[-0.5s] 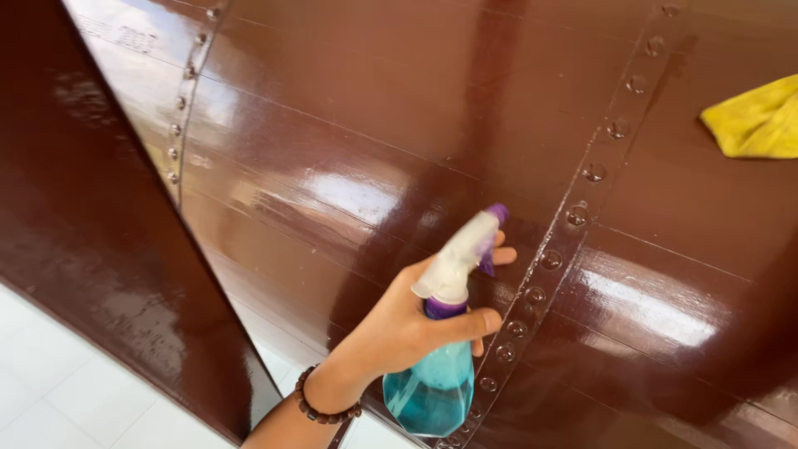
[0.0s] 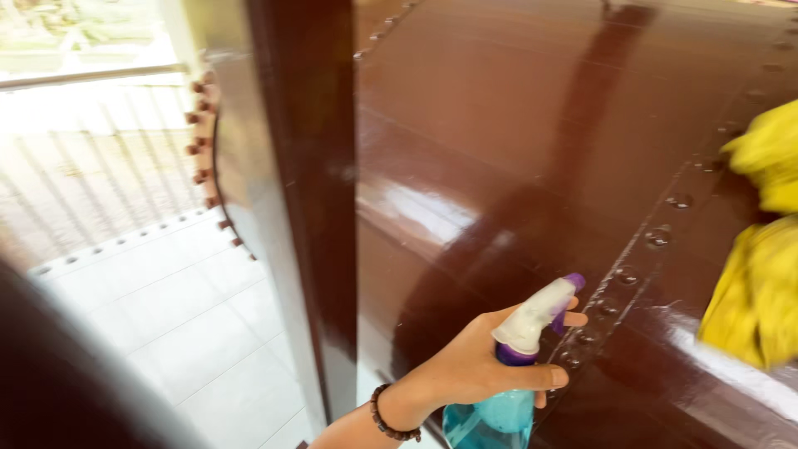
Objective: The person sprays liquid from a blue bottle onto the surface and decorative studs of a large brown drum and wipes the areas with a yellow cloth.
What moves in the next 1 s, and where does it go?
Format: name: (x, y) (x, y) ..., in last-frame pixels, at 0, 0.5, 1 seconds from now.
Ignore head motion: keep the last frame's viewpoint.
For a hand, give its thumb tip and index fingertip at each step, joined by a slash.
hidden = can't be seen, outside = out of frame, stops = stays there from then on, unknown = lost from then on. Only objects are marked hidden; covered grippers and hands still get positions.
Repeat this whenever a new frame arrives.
blue spray bottle: (505, 380) (409, 387) (254, 426)
yellow cloth: (761, 237) (463, 240) outside
left hand: (557, 382)/(571, 307) (455, 393)/(453, 306) (253, 394)/(230, 333)
right hand: (694, 258)/(684, 220) (482, 224)/(465, 195) outside

